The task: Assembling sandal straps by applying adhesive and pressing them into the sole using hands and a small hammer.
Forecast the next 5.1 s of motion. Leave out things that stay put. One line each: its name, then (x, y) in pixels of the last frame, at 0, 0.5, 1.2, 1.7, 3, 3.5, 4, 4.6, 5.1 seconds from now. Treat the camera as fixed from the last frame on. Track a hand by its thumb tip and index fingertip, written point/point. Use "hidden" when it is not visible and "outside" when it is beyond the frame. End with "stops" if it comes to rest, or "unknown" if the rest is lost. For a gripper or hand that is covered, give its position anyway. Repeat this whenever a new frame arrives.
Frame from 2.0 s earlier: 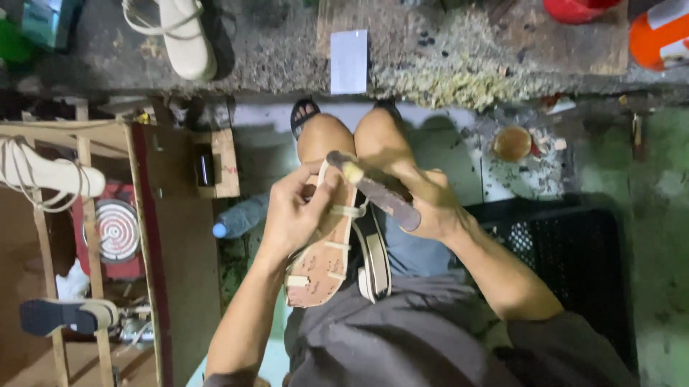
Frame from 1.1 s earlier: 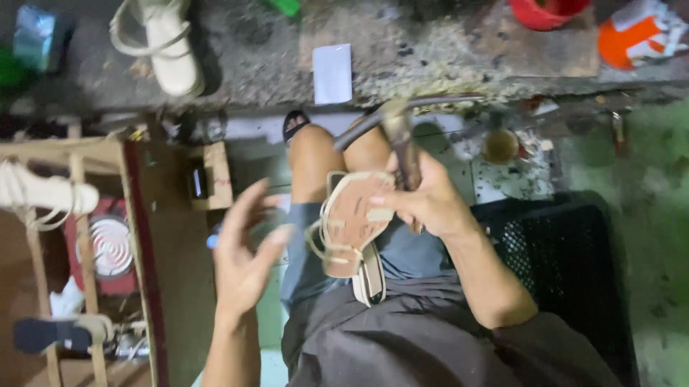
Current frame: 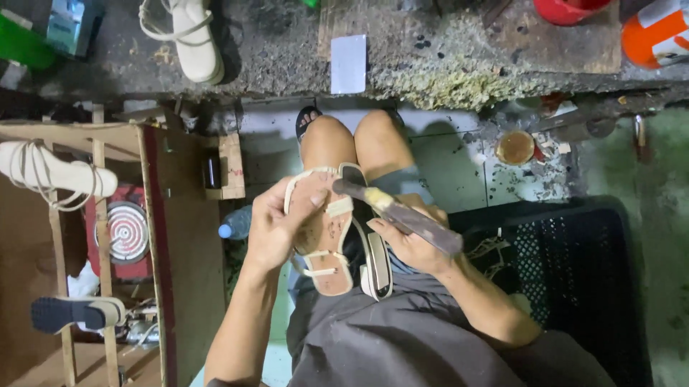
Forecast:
small hammer: (396, 213) (395, 211) (367, 217) (438, 14) (477, 38) stops
cream strappy sandal upper with insole: (321, 229) (318, 234) (325, 244) (288, 181) (334, 177) (310, 155) (331, 130) (331, 145) (292, 174)
left hand: (322, 194)/(320, 191) (334, 201)/(334, 189) (340, 211)/(337, 216) (246, 135)/(247, 127) (346, 196)/(336, 169) (334, 170)/(299, 136) (320, 170)/(300, 153) (334, 186)/(334, 181) (294, 176)/(285, 151)
right hand: (377, 216)/(393, 218) (384, 219)/(390, 225) (376, 224)/(374, 196) (433, 53)/(440, 51) (364, 201)/(363, 204) (370, 205)/(372, 194) (381, 200)/(377, 198) (376, 202)/(372, 205) (375, 202)/(346, 201)

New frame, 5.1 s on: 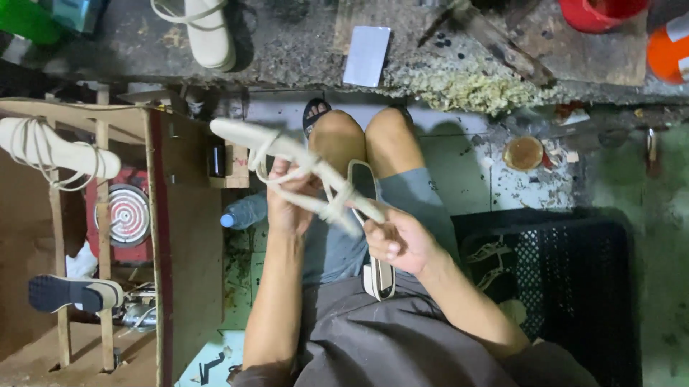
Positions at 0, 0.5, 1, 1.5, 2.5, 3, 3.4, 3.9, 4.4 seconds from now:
cream strappy sandal upper with insole: (301, 172) (411, 114) (407, 138) (406, 140) (393, 174) (316, 266) (375, 193) (399, 190) (390, 180)
black and cream heeled sole: (371, 226) (377, 224) (332, 240) (339, 236) (339, 236) (339, 236) (417, 185) (439, 192) (433, 177)
small white paper sheet: (367, 56) (367, 56) (339, 131) (322, 121) hidden hidden hidden hidden (256, 226)
left hand: (303, 174)/(295, 147) (370, 171)/(344, 146) (292, 213)/(283, 194) (319, 143)/(320, 127) (312, 193)/(313, 198) (306, 215)/(307, 217) (313, 220)/(312, 220) (313, 230)/(313, 230) (307, 234)/(308, 234)
right hand: (384, 206)/(355, 202) (468, 174)/(467, 151) (461, 170)/(457, 164) (458, 169)/(454, 164) (453, 207)/(443, 198) (374, 262)/(376, 269) (443, 222)/(434, 215) (465, 223)/(456, 214) (458, 209)/(452, 203)

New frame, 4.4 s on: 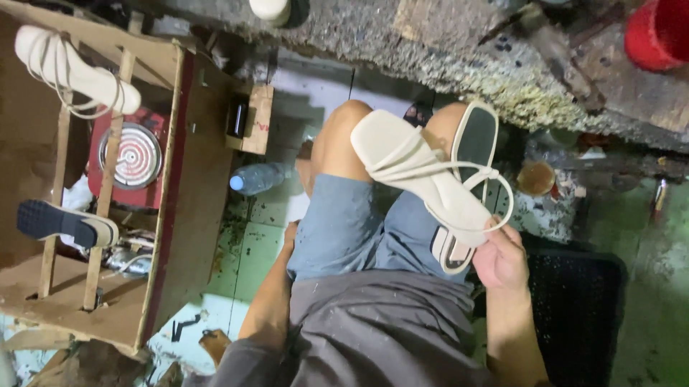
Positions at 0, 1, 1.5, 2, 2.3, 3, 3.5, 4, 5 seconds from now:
cream strappy sandal upper with insole: (422, 177) (428, 182) (456, 193) (451, 184) (448, 182) (506, 196) (502, 192) (480, 178) (482, 175)
black and cream heeled sole: (467, 183) (473, 188) (492, 201) (489, 195) (489, 196) (546, 209) (539, 209) (517, 190) (509, 189)
small white paper sheet: (298, 206) (298, 206) (298, 206) hidden hidden hidden (303, 171) hidden hidden
left hand: (312, 216)/(311, 217) (308, 207)/(309, 209) (297, 197)/(298, 200) (314, 210)/(315, 211) (314, 211)/(314, 210) (313, 137)/(319, 141) (316, 189)/(307, 185) (308, 221)/(309, 221) (312, 223)/(318, 224)
right hand: (485, 219)/(481, 212) (491, 228)/(484, 217) (513, 245)/(502, 225) (510, 236)/(497, 213) (509, 232)/(497, 209) (564, 266)/(543, 236) (555, 262)/(548, 253) (541, 235)/(525, 208) (536, 231)/(518, 208)

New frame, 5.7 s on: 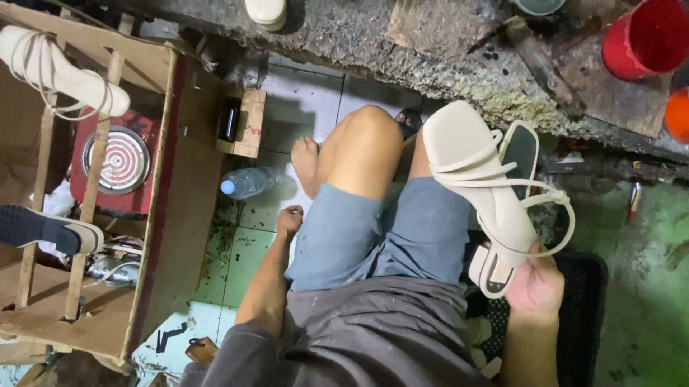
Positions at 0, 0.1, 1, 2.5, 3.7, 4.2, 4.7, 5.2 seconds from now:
cream strappy sandal upper with insole: (484, 183) (485, 180) (504, 182) (505, 182) (337, 258) (432, 164) (415, 174) (399, 196)
black and cream heeled sole: (511, 196) (515, 197) (534, 198) (537, 199) (389, 195) (347, 187) (358, 177) (374, 189)
small white paper sheet: hidden hidden (305, 162) (289, 105) outside hidden hidden hidden
left hand: (297, 214)/(304, 212) (291, 204)/(296, 203) (290, 169)/(292, 166) (286, 103)/(287, 103) (373, 157)/(365, 173) (307, 164)/(293, 144) (324, 146)/(314, 122) (342, 167)/(334, 128)
right hand: (536, 242)/(517, 217) (537, 245)/(520, 216) (555, 249)/(533, 220) (560, 250)/(532, 214) (412, 279)/(411, 266) (473, 210)/(477, 199) (449, 207)/(443, 197) (428, 226)/(423, 216)

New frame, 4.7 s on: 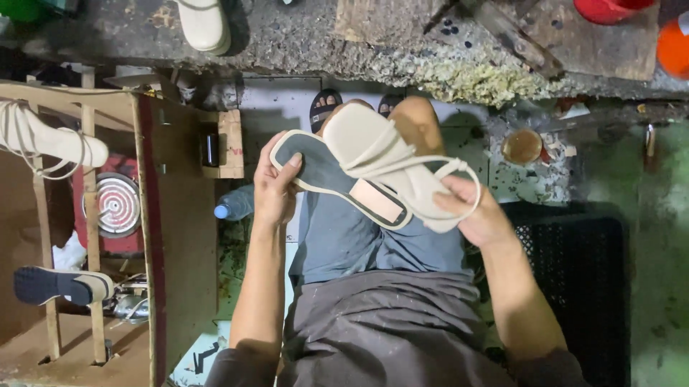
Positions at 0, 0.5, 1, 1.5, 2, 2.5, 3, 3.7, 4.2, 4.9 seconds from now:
cream strappy sandal upper with insole: (394, 168) (379, 194) (375, 196) (375, 195) (372, 198) (370, 197) (367, 210) (409, 235) (376, 230) (370, 229)
black and cream heeled sole: (339, 181) (352, 191) (366, 199) (368, 198) (368, 202) (367, 201) (365, 214) (405, 230) (372, 228) (364, 215)
left hand: (298, 157)/(283, 134) (313, 177)/(299, 139) (331, 179)/(315, 142) (329, 177)/(317, 142) (321, 170)/(315, 153) (320, 171)/(309, 149) (338, 194)/(330, 176) (370, 164)/(399, 153) (346, 163)/(370, 170) (346, 171)/(369, 179)
right hand: (434, 195)/(427, 186) (416, 219)/(410, 209) (412, 221)/(409, 209) (411, 217)/(408, 207) (407, 221)/(407, 209) (405, 221)/(407, 212) (403, 228)/(407, 227) (409, 199)/(415, 162) (400, 208)/(398, 194) (343, 237)/(393, 197)

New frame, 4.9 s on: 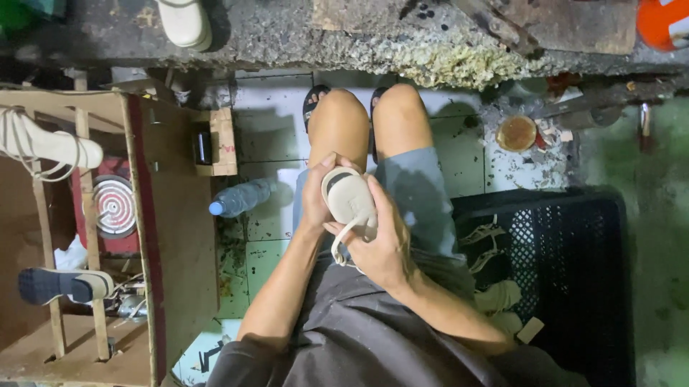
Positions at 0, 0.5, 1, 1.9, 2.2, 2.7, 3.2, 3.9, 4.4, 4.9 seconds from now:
cream strappy sandal upper with insole: (353, 213) (349, 223) (345, 219) (340, 219) (359, 178) (359, 172) (354, 180) stops
black and cream heeled sole: (347, 199) (340, 206) (342, 211) (340, 219) (344, 164) (356, 166) (351, 174) stops
left hand: (330, 157)/(353, 165) (318, 170)/(345, 179) (321, 178)/(349, 185) (315, 172)/(328, 165) (304, 172)/(310, 156) (348, 186)/(340, 168) (347, 187)/(344, 178) stops
right hand: (325, 220)/(372, 178) (330, 228)/(363, 188) (327, 223)/(361, 187) (330, 229)/(340, 173) (386, 184)/(375, 162) (345, 185)/(343, 182) (364, 180)/(353, 170) (362, 176)/(357, 171) (355, 182)/(356, 172) (356, 184)/(358, 173)

